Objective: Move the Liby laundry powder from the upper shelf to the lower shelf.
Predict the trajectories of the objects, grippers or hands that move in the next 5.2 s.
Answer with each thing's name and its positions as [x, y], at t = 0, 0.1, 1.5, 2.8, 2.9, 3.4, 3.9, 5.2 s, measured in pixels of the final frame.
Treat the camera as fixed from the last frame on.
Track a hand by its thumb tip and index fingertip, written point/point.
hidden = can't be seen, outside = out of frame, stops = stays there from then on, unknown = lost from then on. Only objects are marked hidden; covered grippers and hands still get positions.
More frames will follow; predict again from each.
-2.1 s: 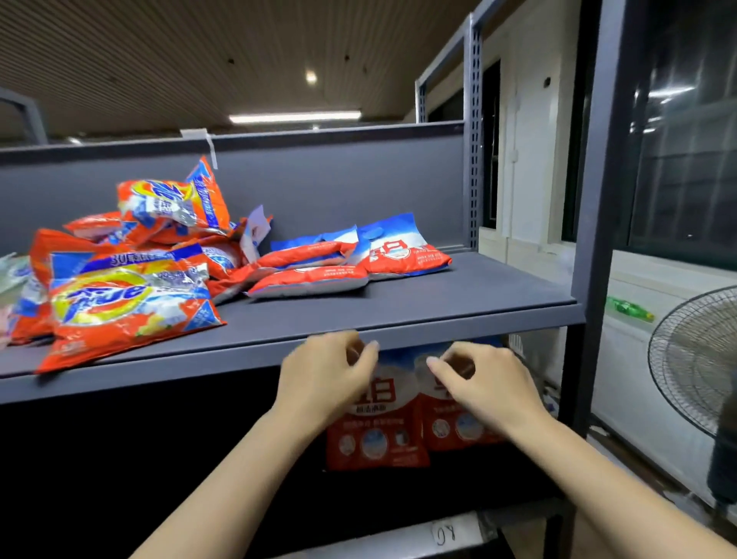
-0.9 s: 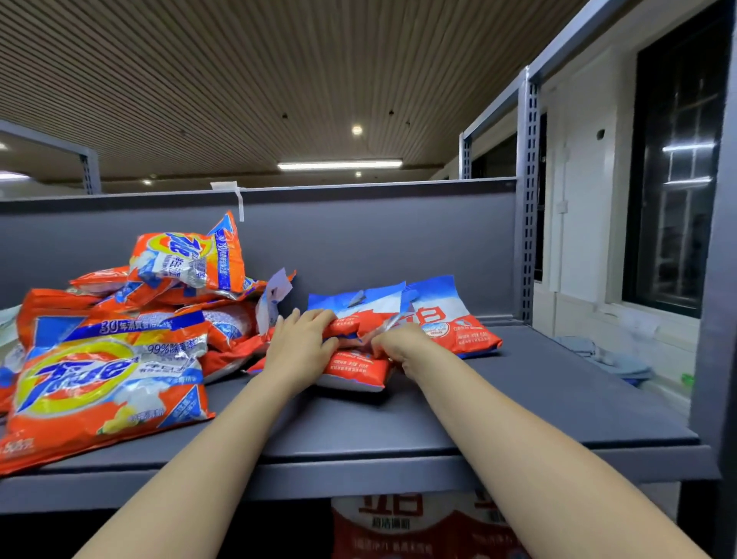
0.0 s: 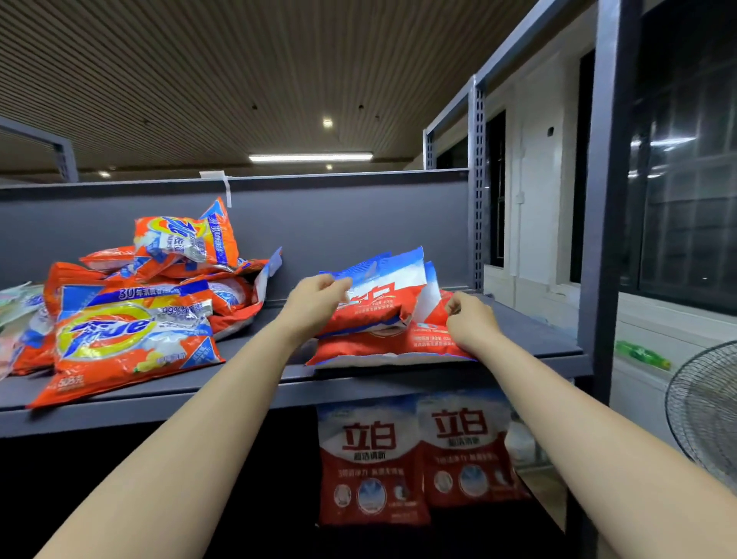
red, white and blue Liby powder bag: [371, 295] [369, 294] [345, 414] [366, 469] [366, 469] [366, 470] [372, 463] [371, 470]
red, white and blue Liby powder bag: [397, 345] [397, 345] [513, 418] [480, 461] [479, 461] stops
left hand: [351, 283]/[346, 306] [336, 292]/[319, 308] [249, 421]/[268, 426] [345, 472]/[314, 483] [383, 489]/[345, 475] [435, 520]/[393, 478] [402, 490]/[391, 472] [260, 313]/[255, 309]
right hand: [464, 321]/[445, 316] [462, 322]/[444, 318] [577, 417]/[564, 443] [494, 452]/[542, 440] [483, 481]/[529, 451] [461, 496]/[501, 457] [476, 500]/[487, 499] [399, 289]/[438, 280]

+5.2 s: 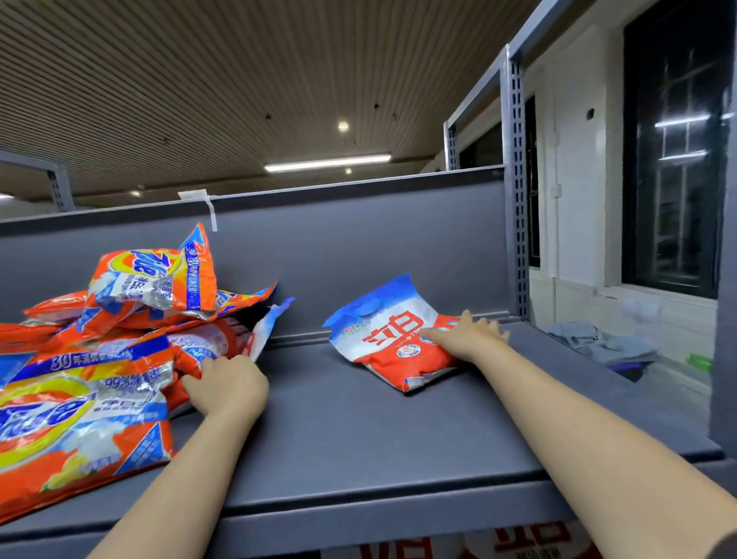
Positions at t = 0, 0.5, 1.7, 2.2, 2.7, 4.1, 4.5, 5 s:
red, white and blue Liby powder bag: [394, 334] [408, 345] [453, 333] [505, 308] [509, 311] outside outside outside
red, white and blue Liby powder bag: [240, 355] [262, 372] [347, 370] [383, 361] [382, 353] outside outside outside
left hand: [239, 371]/[237, 363] [292, 364]/[284, 369] [320, 366]/[266, 348] [354, 368]/[343, 370] [331, 362]/[319, 360] outside outside outside
right hand: [420, 329]/[470, 313] [406, 368]/[444, 352] [472, 367]/[492, 335] [521, 358]/[541, 332] [525, 360]/[539, 334] outside outside outside

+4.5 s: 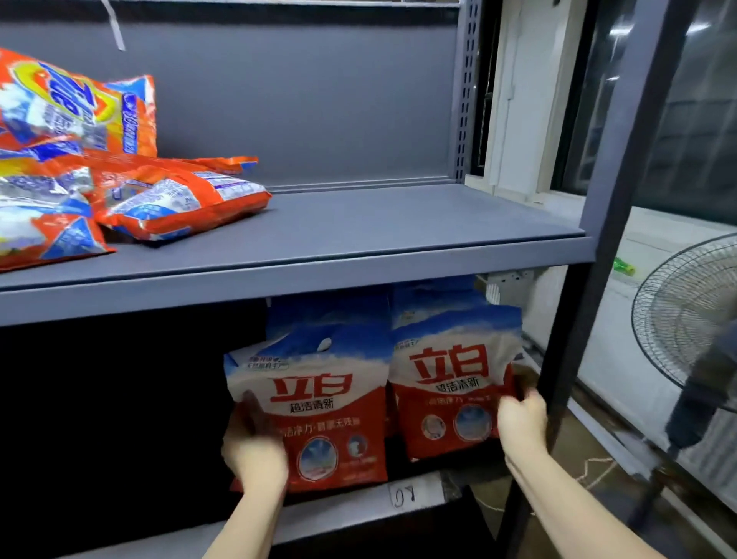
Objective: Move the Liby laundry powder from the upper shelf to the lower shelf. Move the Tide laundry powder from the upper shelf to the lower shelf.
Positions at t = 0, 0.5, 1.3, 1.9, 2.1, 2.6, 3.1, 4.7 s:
red, white and blue Liby powder bag: [454, 380] [458, 386] [457, 374] [466, 359] stops
red, white and blue Liby powder bag: [313, 406] [334, 403] [335, 389] stops
orange Tide powder bag: [40, 219] [40, 219] [40, 219] [40, 219] [40, 219] [5, 220] [31, 219] outside
orange Tide powder bag: [179, 198] [179, 198] [179, 198] [179, 198] [179, 198] [180, 187] [198, 179] [174, 408]
left hand: [245, 391]/[256, 400] [346, 415]/[303, 395] [393, 432]/[364, 394] [301, 347]/[275, 385] [159, 251]/[153, 293] outside outside outside
right hand: [507, 401]/[511, 380] [461, 415]/[498, 378] [418, 427]/[439, 363] [346, 380]/[343, 374] [253, 309]/[261, 327] [81, 220]/[106, 203] [146, 195]/[151, 181] [157, 311]/[171, 331]

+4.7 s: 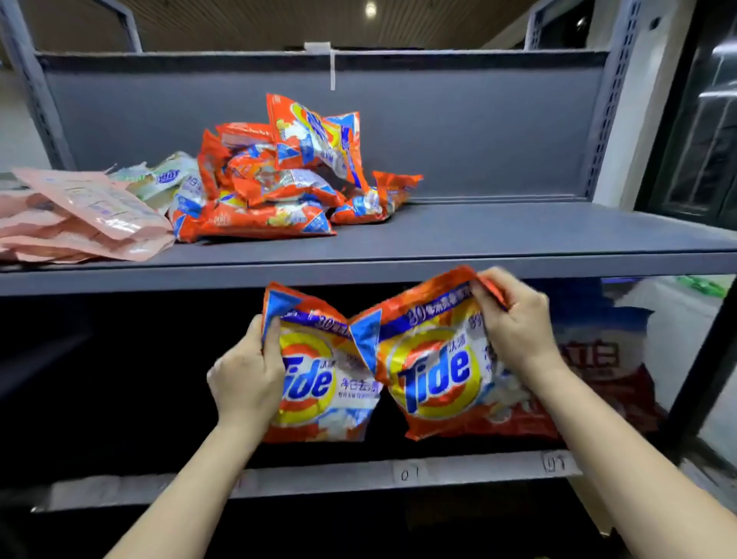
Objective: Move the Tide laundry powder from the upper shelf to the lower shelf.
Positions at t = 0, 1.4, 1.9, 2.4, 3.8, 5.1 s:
orange Tide powder bag: [317, 369] hidden [303, 329] [301, 328] [312, 331] [312, 331]
orange Tide powder bag: [435, 355] hidden [365, 321] [365, 319] [370, 328] [370, 328]
orange Tide powder bag: [317, 141] [317, 141] [317, 141] [317, 141] [317, 141] [398, 220]
orange Tide powder bag: [374, 202] [374, 202] [374, 202] [374, 202] [374, 202] [470, 163]

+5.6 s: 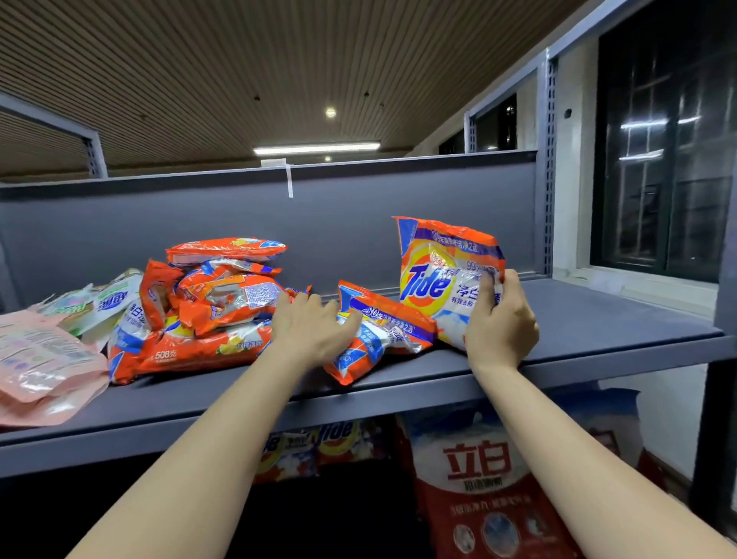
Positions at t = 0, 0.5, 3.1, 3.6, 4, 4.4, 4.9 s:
orange Tide powder bag: [374, 331] [372, 346] [276, 453] [271, 457] [272, 456] [272, 461] [268, 471]
orange Tide powder bag: [449, 280] [464, 280] [360, 439] [362, 439] [360, 439] [356, 445] [347, 455]
left hand: [356, 311]/[331, 313] [361, 316]/[314, 324] [252, 434]/[248, 437] [310, 497]/[305, 466] [302, 496]/[301, 472] [299, 505]/[296, 494] [203, 398]/[201, 421]
right hand: [491, 273]/[497, 284] [499, 269]/[502, 282] [360, 431]/[366, 426] [363, 486]/[364, 457] [367, 494]/[366, 460] [364, 503]/[361, 469] [283, 428]/[299, 446]

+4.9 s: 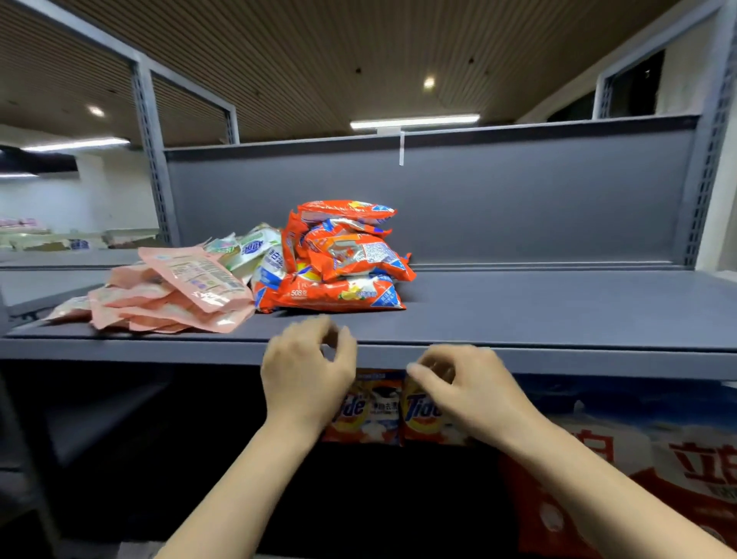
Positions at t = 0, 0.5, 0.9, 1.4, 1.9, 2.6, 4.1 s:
orange Tide powder bag: [282, 256] [282, 256] [284, 246] [289, 260] [311, 272] [347, 279] [304, 333]
orange Tide powder bag: [359, 257] [359, 257] [357, 249] [446, 259] [448, 261] [448, 255] [500, 292]
left hand: [342, 325]/[340, 344] [304, 261]/[285, 263] [291, 254]/[276, 246] [313, 253]/[314, 237] [271, 267]/[273, 273] [305, 254]/[292, 271] [225, 291]/[244, 304]
right hand: [407, 362]/[418, 382] [329, 282]/[345, 253] [361, 244]/[353, 240] [481, 211]/[472, 234] [455, 243]/[454, 261] [446, 244]/[448, 263] [575, 253]/[575, 308]

